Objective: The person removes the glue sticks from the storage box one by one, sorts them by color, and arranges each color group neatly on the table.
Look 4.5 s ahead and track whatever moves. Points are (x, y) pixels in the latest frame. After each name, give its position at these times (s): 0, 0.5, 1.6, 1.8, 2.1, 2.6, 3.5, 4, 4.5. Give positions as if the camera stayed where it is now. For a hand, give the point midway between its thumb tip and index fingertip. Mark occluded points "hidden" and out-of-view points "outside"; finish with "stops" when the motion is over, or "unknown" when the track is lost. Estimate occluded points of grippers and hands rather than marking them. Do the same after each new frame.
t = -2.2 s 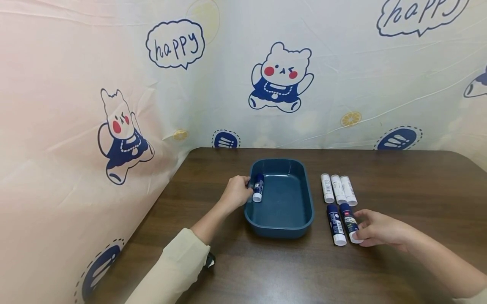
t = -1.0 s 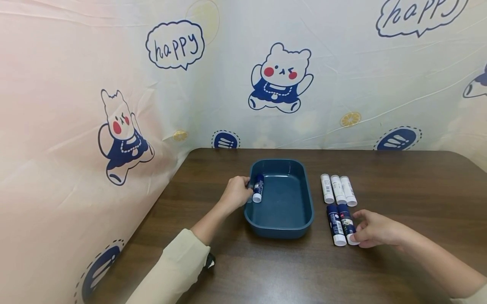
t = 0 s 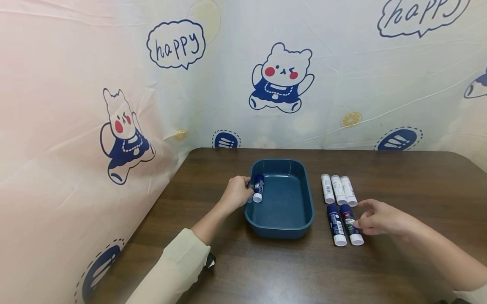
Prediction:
right hand: (352, 216) (348, 209) (303, 184) (293, 181) (278, 180) (270, 180) (254, 183) (252, 186) (251, 191)

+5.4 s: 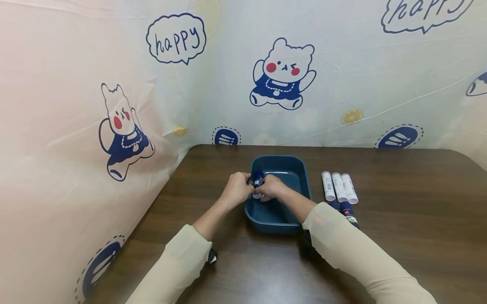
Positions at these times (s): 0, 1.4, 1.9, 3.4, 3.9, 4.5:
blue glue stick with white base: (258, 183) (257, 179) (258, 174) (285, 185) (310, 186) (349, 196)
right hand: (249, 191) (249, 182) (252, 177) (282, 189) (309, 189) (347, 201)

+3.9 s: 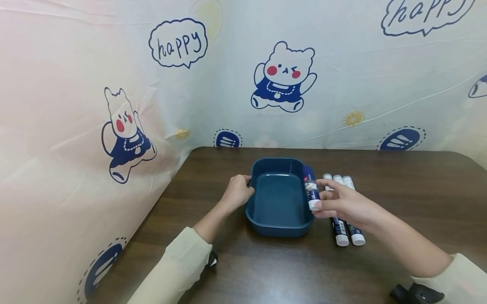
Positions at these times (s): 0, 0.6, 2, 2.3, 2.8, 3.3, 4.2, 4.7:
blue glue stick with white base: (311, 188) (351, 199) (370, 216) (369, 219) (368, 222) (367, 225) stops
right hand: (309, 192) (348, 204) (370, 222) (369, 224) (367, 226) (366, 229) stops

